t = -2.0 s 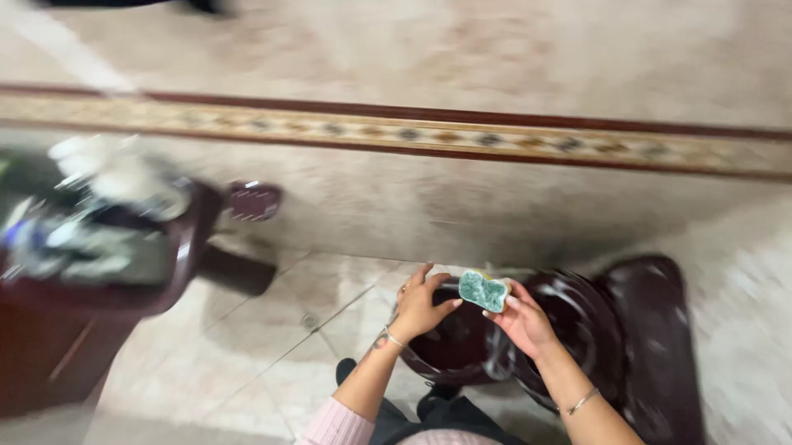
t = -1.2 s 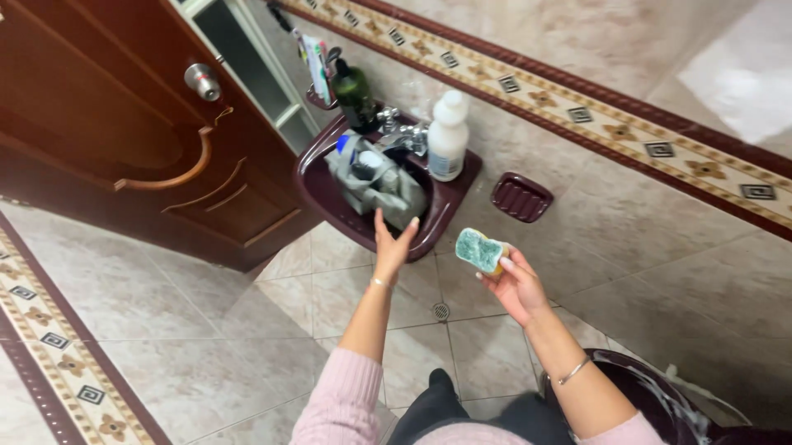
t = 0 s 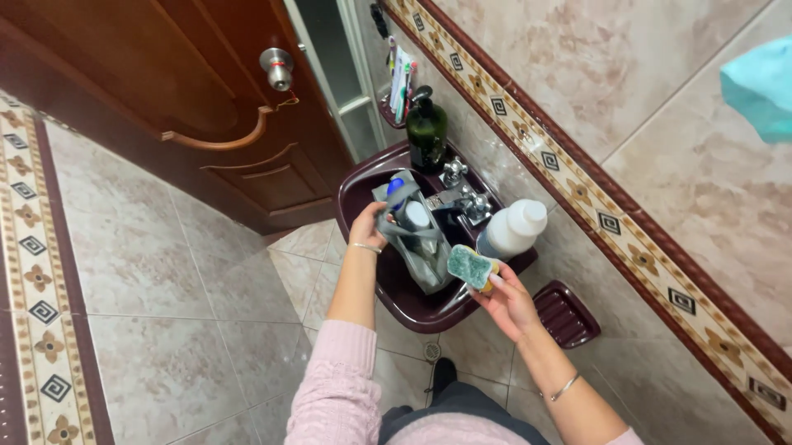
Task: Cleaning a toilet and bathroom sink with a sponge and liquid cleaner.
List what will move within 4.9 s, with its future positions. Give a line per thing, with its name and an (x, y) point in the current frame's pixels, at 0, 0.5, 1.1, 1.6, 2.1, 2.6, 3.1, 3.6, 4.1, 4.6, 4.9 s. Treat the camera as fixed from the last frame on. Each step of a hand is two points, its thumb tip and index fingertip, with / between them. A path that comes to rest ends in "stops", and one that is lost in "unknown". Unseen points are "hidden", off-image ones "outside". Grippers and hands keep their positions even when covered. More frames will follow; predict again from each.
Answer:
green and yellow sponge: (471, 268) (465, 250) (415, 231) (419, 247) (490, 280) (439, 230) (435, 226) (429, 230) (434, 234) stops
grey bag of cleaning supplies: (413, 232) (361, 208) (260, 225) (287, 240) (299, 256) (312, 235) stops
chrome tap handle: (476, 206) (476, 206) (476, 206) (476, 206) (476, 206) (476, 206) (476, 206) (476, 206) (498, 207) stops
left hand: (384, 202)/(385, 205) (311, 111)/(313, 93) (250, 178)/(230, 165) (282, 228)/(262, 224) (296, 250)/(282, 253) (318, 204)/(302, 196) (415, 214)/(418, 215) (418, 229)/(413, 225) (425, 226)/(422, 222) (429, 225)/(426, 219) (432, 225)/(428, 219)
right hand: (493, 274)/(487, 261) (488, 256)/(481, 242) (428, 237)/(427, 227) (428, 251)/(430, 243) (496, 275)/(494, 273) (452, 233)/(452, 227) (451, 236)/(454, 228) (445, 232)/(447, 223) (491, 202)/(495, 204) (488, 198)/(490, 204) (486, 199)/(488, 202)

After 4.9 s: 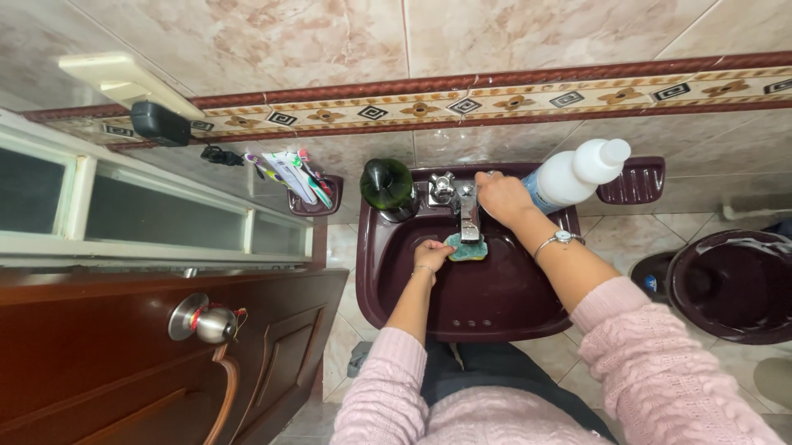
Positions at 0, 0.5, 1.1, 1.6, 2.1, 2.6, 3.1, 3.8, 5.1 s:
green and yellow sponge: (467, 248) (465, 246) (454, 253) (457, 250) (450, 246) (441, 244) (435, 252) (470, 250) (452, 241)
left hand: (455, 248)/(445, 248) (453, 244)/(444, 244) (445, 253)/(434, 253) (449, 249)/(437, 251) (442, 249)/(431, 247) (436, 250)/(426, 247) (427, 256)/(416, 253) (455, 252)/(447, 246) (433, 256)/(424, 246)
right hand: (486, 192)/(489, 191) (486, 203)/(484, 201) (486, 195)/(483, 189) (483, 193)/(490, 194) (480, 244)/(482, 235) (455, 237)/(450, 233) (444, 208)/(433, 222) (476, 233)/(471, 225) (441, 232)/(442, 232)

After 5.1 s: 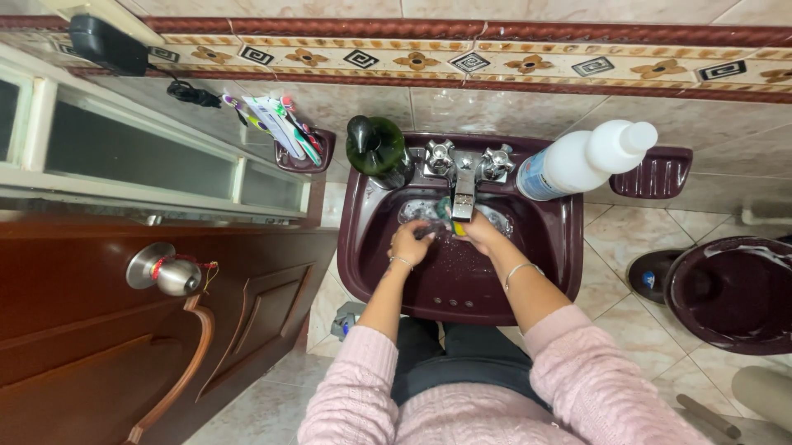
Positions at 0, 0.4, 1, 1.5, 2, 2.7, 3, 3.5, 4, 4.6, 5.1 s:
left hand: (433, 236)/(425, 224) (445, 224)/(448, 215) (415, 226)/(413, 221) (424, 233)/(419, 227) (423, 235)/(417, 229) (438, 236)/(432, 227) (453, 240)/(448, 222) (446, 231)/(429, 218) (447, 243)/(437, 229) (458, 237)/(449, 220) (454, 240)/(445, 220)
right hand: (445, 212)/(445, 211) (448, 227)/(452, 211) (445, 213)/(449, 206) (452, 220)/(450, 215) (458, 204)/(441, 201) (468, 192)/(456, 194) (454, 201)/(445, 198) (450, 204)/(446, 203) (481, 192)/(472, 195) (491, 162)/(478, 193) (486, 194)/(490, 183)

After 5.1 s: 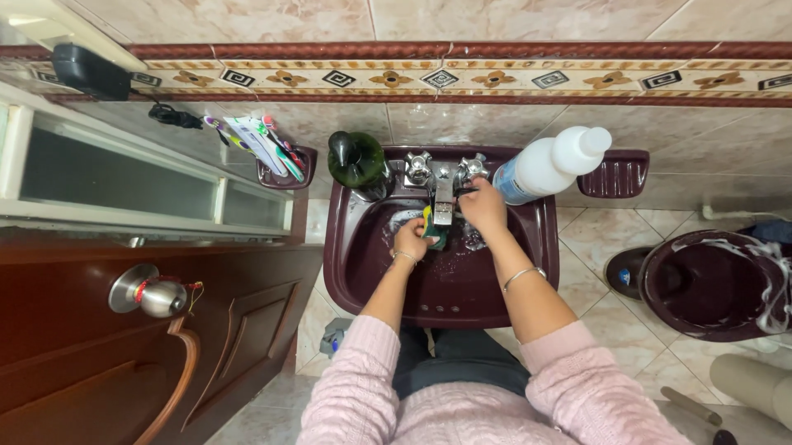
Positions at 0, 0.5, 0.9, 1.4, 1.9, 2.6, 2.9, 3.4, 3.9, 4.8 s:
left hand: (436, 242)/(427, 224) (438, 240)/(430, 223) (441, 241)/(443, 233) (404, 236)/(401, 235) (399, 247)/(395, 244) (425, 224)/(429, 233) (434, 232)/(430, 226) (422, 244)/(414, 235) (411, 252)/(416, 242) (404, 253)/(405, 246)
right hand: (464, 195)/(467, 185) (468, 215)/(463, 207) (454, 211)/(428, 219) (432, 217)/(425, 219) (426, 222)/(420, 215) (429, 243)/(429, 222) (441, 241)/(445, 227) (437, 224)/(433, 224) (424, 228)/(432, 215) (448, 210)/(425, 213)

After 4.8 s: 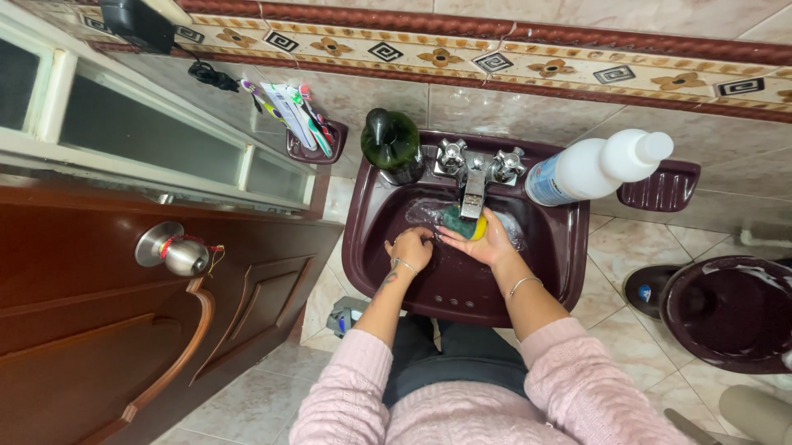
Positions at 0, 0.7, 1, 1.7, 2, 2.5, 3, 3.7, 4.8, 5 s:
green and yellow sponge: (464, 224) (452, 220) (458, 221) (468, 227) (463, 230) (450, 222) (445, 216) (445, 213) (458, 224) (460, 219)
left hand: (428, 244)/(429, 236) (425, 243)/(425, 236) (420, 242)/(423, 236) (462, 226)/(448, 208) (459, 223)/(450, 216) (451, 220)/(445, 208) (440, 216)/(444, 205) (442, 216)/(438, 206) (435, 228)/(436, 216) (443, 224)/(442, 213)
right hand: (479, 206)/(454, 206) (452, 204)/(449, 194) (456, 204)/(455, 203) (483, 212)/(468, 209) (482, 207)/(465, 209) (463, 219)/(465, 209) (455, 215)/(452, 205) (462, 208)/(458, 203) (457, 204)/(455, 207) (453, 200)/(453, 202)

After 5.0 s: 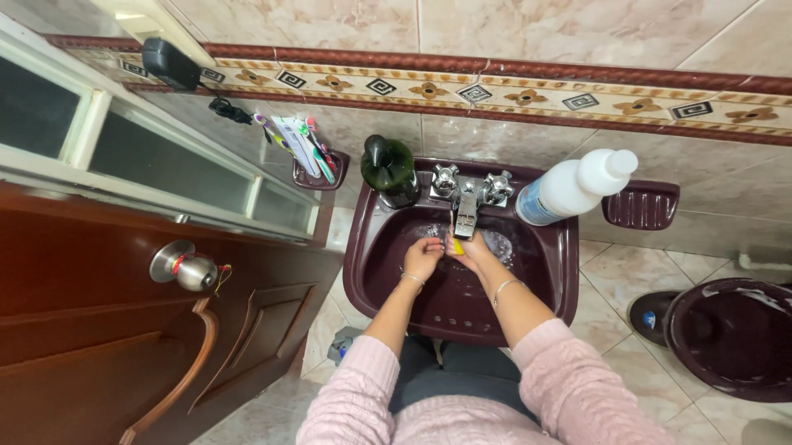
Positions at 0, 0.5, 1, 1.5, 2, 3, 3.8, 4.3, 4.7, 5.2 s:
green and yellow sponge: (458, 246) (466, 237) (460, 235) (458, 234) (459, 233) (461, 237) (458, 232) (463, 229) (453, 233) (459, 231)
left hand: (441, 251)/(440, 241) (456, 236)/(451, 228) (447, 234)/(441, 218) (439, 238)/(433, 229) (438, 241)/(434, 231) (432, 243)/(427, 234) stops
right hand: (451, 228)/(450, 230) (483, 215)/(462, 217) (461, 226)/(456, 222) (457, 226)/(454, 225) (461, 224)/(455, 219) (461, 219)/(451, 219) (457, 226)/(463, 219) (467, 213)/(456, 215) (448, 221)/(443, 211) (459, 226)/(467, 219)

